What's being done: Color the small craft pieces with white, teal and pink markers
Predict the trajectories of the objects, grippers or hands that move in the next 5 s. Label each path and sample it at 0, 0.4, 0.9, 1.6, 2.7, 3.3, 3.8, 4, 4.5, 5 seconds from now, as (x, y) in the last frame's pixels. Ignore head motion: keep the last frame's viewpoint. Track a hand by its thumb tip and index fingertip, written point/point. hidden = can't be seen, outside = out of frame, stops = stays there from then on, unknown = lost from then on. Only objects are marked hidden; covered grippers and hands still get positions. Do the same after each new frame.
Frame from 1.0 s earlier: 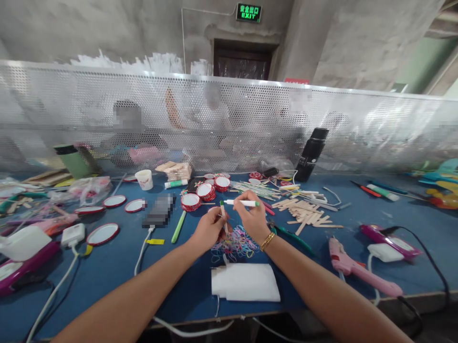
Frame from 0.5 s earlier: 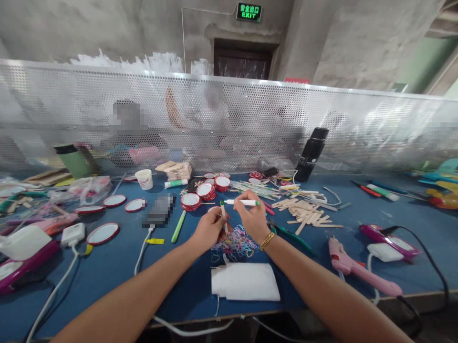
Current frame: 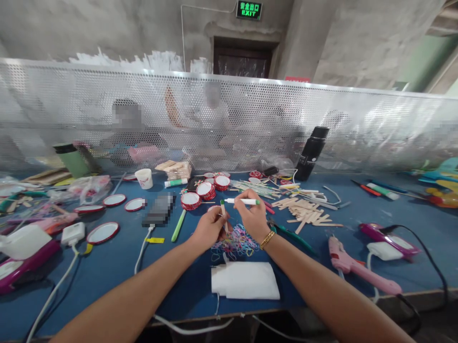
white marker with green end: (243, 201) (243, 201) (243, 201) (243, 201) (239, 199) (234, 202) (240, 202) (237, 204) (236, 209) (243, 205)
wooden craft stick with green tip: (225, 216) (225, 216) (225, 216) (224, 215) (213, 209) (209, 207) (207, 206) (211, 205) stops
left hand: (232, 213)/(228, 218) (233, 213)/(229, 218) (232, 213)/(229, 217) (232, 212)/(228, 216) (228, 207)/(223, 210) (224, 204)/(217, 207) (220, 201)/(214, 206) (227, 203)/(223, 210) (232, 212)/(226, 216) (223, 203)/(217, 211)
right hand: (237, 199)/(238, 205) (237, 199)/(238, 204) (237, 199)/(238, 204) (237, 198)/(239, 204) (235, 193)/(239, 200) (231, 197)/(234, 204) (236, 197)/(240, 206) (234, 199)/(238, 207) (229, 205)/(236, 212) (239, 195)/(246, 206)

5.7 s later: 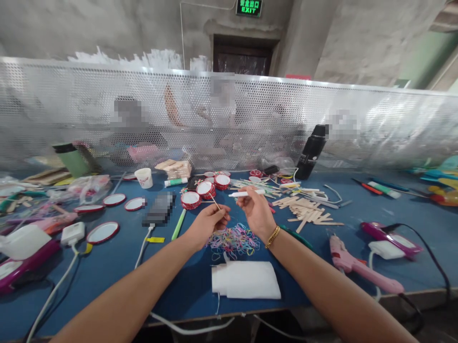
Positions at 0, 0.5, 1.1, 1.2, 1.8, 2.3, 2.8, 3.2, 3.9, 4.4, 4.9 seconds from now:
white marker with green end: (245, 193) (245, 200) stops
left hand: (232, 213)/(229, 211) (233, 212)/(231, 220) (231, 213)/(228, 222) stops
right hand: (246, 188)/(242, 192) (238, 197)/(239, 203) stops

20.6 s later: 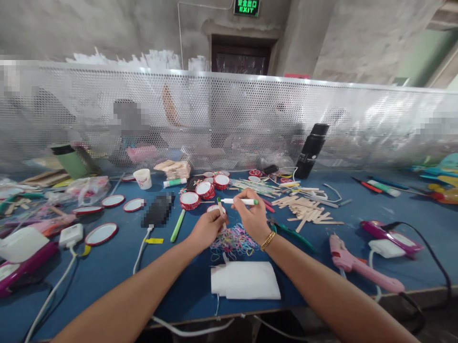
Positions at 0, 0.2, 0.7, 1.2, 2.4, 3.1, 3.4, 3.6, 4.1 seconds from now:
left hand: (229, 214)/(227, 224) (229, 214)/(227, 224) (228, 214)/(226, 224) (229, 214)/(227, 224) (231, 213)/(227, 224) (234, 214)/(228, 222) (233, 212)/(228, 224) (233, 213)/(228, 224) (211, 206)/(215, 211)
right hand: (236, 198)/(237, 204) (235, 198)/(237, 205) (237, 197)/(238, 203) (236, 197)/(237, 204) (225, 207)/(228, 198) (225, 206)/(231, 198) (225, 207)/(231, 199) (224, 207)/(229, 200) (226, 204)/(233, 197)

